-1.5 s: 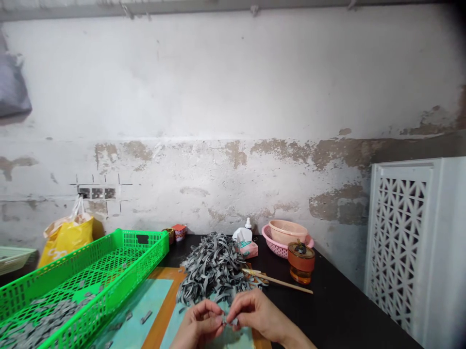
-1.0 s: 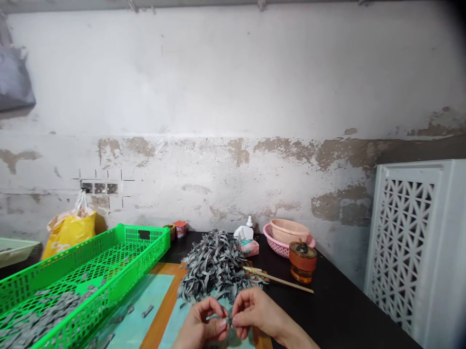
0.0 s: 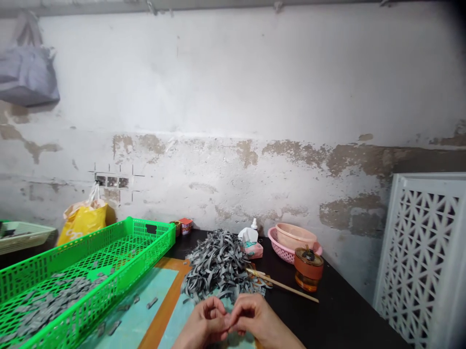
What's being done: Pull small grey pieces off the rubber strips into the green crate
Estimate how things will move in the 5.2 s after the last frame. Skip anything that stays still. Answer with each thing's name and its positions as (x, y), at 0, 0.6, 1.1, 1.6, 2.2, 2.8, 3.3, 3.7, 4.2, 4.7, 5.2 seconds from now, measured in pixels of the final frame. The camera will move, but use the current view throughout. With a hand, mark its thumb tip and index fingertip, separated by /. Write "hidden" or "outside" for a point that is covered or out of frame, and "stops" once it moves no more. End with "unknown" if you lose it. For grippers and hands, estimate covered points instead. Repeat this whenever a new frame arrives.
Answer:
small grey rubber piece: (230, 311) (228, 300) (225, 310) (232, 316) (230, 316) (231, 317) (231, 314) stops
left hand: (234, 318)/(224, 315) (222, 301)/(220, 285) (228, 303)/(227, 304) (231, 325)/(232, 313) (232, 315)/(231, 315) (235, 319)/(235, 315) (233, 311)/(233, 314) (233, 313)/(233, 314) (234, 313)/(235, 312) stops
right hand: (231, 329)/(228, 328) (234, 301)/(237, 301) (227, 317)/(229, 311) (233, 317)/(236, 318) (233, 316)/(235, 317) (230, 322)/(235, 318) (229, 318)/(235, 313) (230, 317)/(236, 310) (232, 312)/(238, 302) (234, 314)/(239, 303) (233, 316)/(239, 305)

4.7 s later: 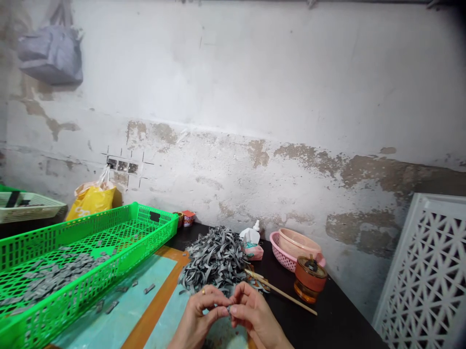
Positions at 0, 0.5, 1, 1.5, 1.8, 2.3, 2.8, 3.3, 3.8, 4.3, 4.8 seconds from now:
left hand: (231, 307)/(234, 305) (232, 309)/(234, 308) (229, 305)/(232, 308) (225, 305)/(225, 312) (224, 303)/(225, 312) (226, 311)/(226, 318) (230, 315)/(231, 312) (230, 313)/(232, 314) (229, 314)/(229, 316) (225, 307)/(225, 319) (220, 310)/(222, 318)

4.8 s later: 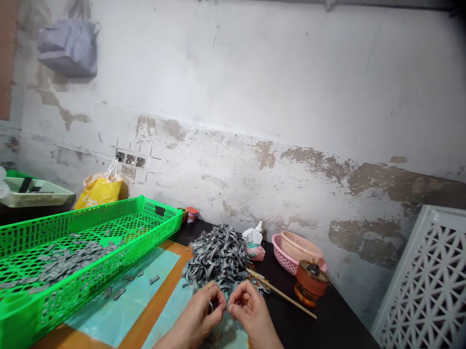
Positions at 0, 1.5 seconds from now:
left hand: (223, 305)/(225, 312) (231, 299)/(225, 309)
right hand: (228, 305)/(236, 301) (231, 305)/(225, 300)

